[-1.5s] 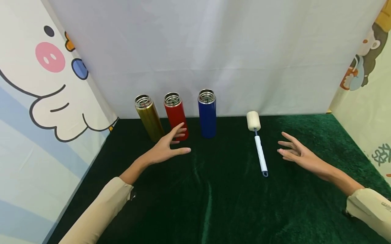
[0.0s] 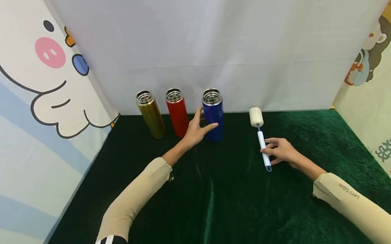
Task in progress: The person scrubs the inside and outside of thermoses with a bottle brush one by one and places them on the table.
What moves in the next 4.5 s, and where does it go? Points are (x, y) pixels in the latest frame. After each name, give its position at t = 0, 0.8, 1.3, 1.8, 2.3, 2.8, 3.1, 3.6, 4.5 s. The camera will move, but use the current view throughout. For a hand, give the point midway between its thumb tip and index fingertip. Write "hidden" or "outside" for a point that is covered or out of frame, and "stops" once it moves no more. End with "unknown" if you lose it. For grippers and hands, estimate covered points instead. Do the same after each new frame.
blue thermos: (214, 116) (224, 143) (224, 143) (224, 144) (224, 144) (227, 147) stops
sponge bottle brush with light blue handle: (261, 139) (273, 124) (280, 117) (297, 107) (289, 98) (279, 85) (263, 78) (246, 84) (237, 100)
left hand: (207, 114) (216, 140) (216, 140) (216, 141) (218, 142) (222, 142) (222, 143) stops
right hand: (256, 145) (265, 128) (269, 120) (301, 104) (305, 92) (291, 69) (269, 60) (243, 71) (233, 92)

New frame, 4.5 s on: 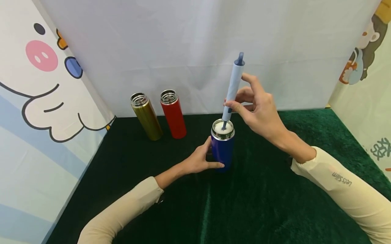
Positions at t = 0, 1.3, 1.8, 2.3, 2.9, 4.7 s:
sponge bottle brush with light blue handle: (230, 101) (251, 119) (253, 120) (255, 122) (271, 115) (248, 134)
left hand: (217, 147) (210, 149) (212, 150) (210, 149) (210, 150) (213, 152)
right hand: (227, 93) (253, 108) unknown

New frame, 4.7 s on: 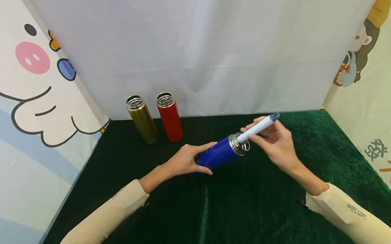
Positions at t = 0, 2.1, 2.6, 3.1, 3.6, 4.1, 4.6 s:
sponge bottle brush with light blue handle: (246, 136) (264, 124) (259, 123) (261, 126) (256, 130) (277, 118) (316, 100)
right hand: (248, 127) (274, 111) (265, 113) (267, 115) (263, 117) (287, 104) (331, 89)

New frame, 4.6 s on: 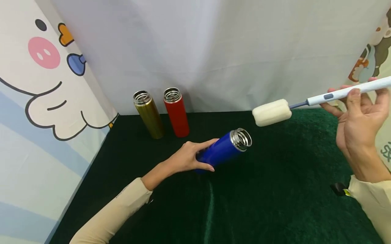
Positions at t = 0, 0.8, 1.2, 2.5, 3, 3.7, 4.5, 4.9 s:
blue thermos: (222, 150) (224, 147) (227, 152) (224, 148) (225, 147) (223, 149) (226, 146) (219, 133)
sponge bottle brush with light blue handle: (330, 97) (304, 119) (313, 107) (310, 119) (310, 123) (310, 118) (291, 115) (277, 136)
left hand: (211, 152) (215, 150) (216, 153) (213, 151) (214, 150) (213, 150) (219, 144) (213, 134)
right hand: (347, 85) (318, 103) (329, 97) (324, 105) (323, 106) (326, 107) (302, 114) (286, 126)

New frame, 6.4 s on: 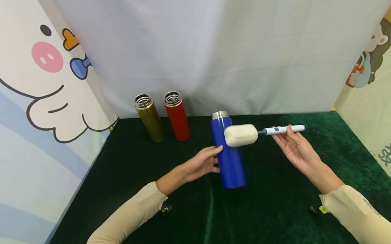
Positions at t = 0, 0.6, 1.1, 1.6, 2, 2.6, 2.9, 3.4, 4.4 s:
blue thermos: (228, 150) (231, 156) (231, 151) (228, 147) (220, 141) (230, 153) (232, 153) (223, 139) (234, 154)
sponge bottle brush with light blue handle: (272, 131) (275, 120) (277, 130) (269, 128) (268, 143) (272, 126) (275, 127) (272, 141) (275, 126)
left hand: (221, 144) (224, 149) (224, 145) (221, 143) (216, 137) (224, 148) (225, 147) (219, 135) (224, 145)
right hand: (280, 126) (283, 121) (283, 128) (276, 124) (272, 131) (279, 126) (281, 128) (277, 130) (282, 127)

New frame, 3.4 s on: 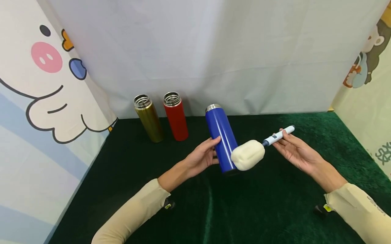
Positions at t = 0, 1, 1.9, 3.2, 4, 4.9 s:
blue thermos: (222, 139) (233, 153) (227, 141) (232, 148) (231, 147) (227, 144)
sponge bottle brush with light blue handle: (271, 140) (273, 126) (273, 137) (274, 124) (276, 125) (269, 134)
left hand: (218, 135) (223, 145) (220, 137) (223, 144) (223, 142) (220, 139)
right hand: (276, 130) (280, 126) (278, 130) (280, 125) (283, 126) (275, 128)

